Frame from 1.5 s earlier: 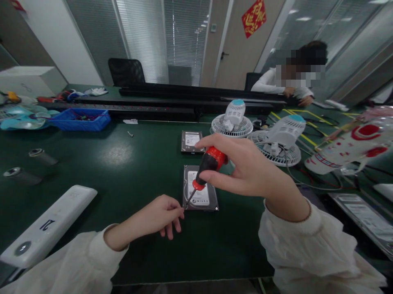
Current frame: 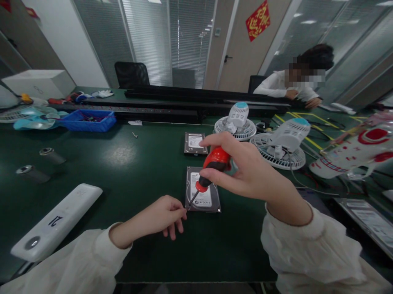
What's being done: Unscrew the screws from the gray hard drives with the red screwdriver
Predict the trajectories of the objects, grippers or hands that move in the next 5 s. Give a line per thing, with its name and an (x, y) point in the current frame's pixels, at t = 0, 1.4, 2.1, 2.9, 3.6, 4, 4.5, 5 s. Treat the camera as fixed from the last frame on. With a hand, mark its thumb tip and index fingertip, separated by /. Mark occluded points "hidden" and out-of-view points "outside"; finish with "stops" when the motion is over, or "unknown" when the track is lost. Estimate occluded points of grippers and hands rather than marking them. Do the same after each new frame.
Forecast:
right hand: (203, 173)/(199, 149) (211, 171)/(198, 155) (205, 179)/(201, 156) (208, 174)/(201, 154) (199, 180)/(201, 155) (201, 176)/(202, 156) (203, 179)/(200, 155) (208, 178)/(199, 157)

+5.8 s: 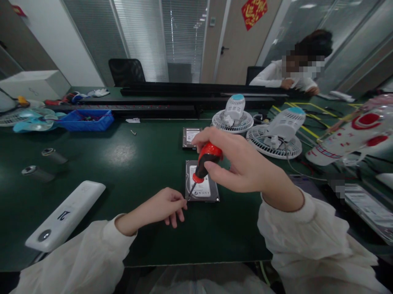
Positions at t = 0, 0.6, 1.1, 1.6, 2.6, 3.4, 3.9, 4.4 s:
right hand: (201, 164)/(193, 147) (195, 168)/(192, 148) (200, 167)/(194, 145) (205, 167)/(190, 146) (195, 171)/(194, 147) (197, 164)/(192, 145) (194, 170)/(192, 145) (198, 169)/(187, 142)

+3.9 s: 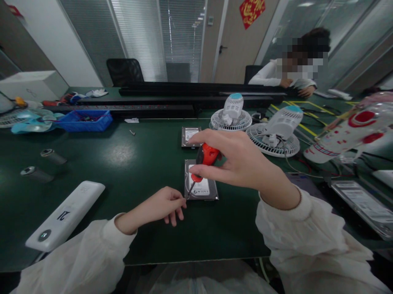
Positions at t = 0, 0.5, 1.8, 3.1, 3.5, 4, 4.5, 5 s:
right hand: (193, 169)/(190, 144) (196, 168)/(186, 141) (205, 165)/(187, 136) (202, 166)/(183, 142) (202, 165)/(192, 143) (203, 162)/(186, 137) (202, 165)/(184, 138) (198, 165)/(191, 144)

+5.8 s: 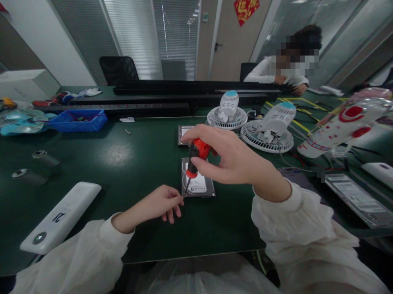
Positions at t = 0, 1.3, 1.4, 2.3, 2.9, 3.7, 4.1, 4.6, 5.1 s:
right hand: (193, 160)/(183, 143) (188, 164)/(185, 142) (186, 167)/(185, 140) (194, 164)/(185, 141) (192, 165)/(188, 143) stops

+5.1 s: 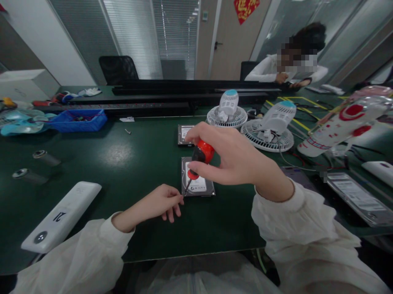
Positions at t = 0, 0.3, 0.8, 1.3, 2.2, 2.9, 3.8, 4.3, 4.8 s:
red and black screwdriver: (198, 162) (197, 161) (196, 161) (196, 161) (192, 162) (194, 161) (241, 174) (228, 187) (230, 188)
right hand: (191, 166)/(188, 144) (188, 164)/(187, 138) (185, 171)/(187, 143) (189, 165)/(187, 144) (190, 169)/(178, 141) (195, 164)/(180, 141) (241, 182)/(242, 182) (229, 201)/(225, 195) (231, 180)/(230, 181)

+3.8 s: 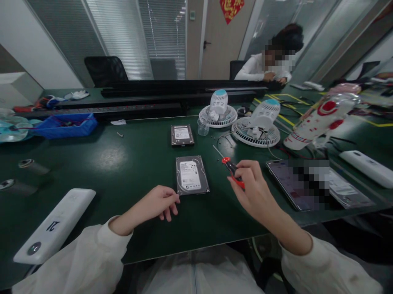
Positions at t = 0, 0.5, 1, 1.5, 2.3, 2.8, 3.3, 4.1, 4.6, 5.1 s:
red and black screwdriver: (232, 170) (222, 183) stops
small screw: hidden hidden hidden hidden hidden hidden (223, 161) (193, 165) (177, 173) (177, 173)
right hand: (232, 177)/(233, 177) (223, 196)/(219, 191) (223, 176)/(223, 178) (219, 164)/(223, 157) (218, 165)/(221, 157) unknown

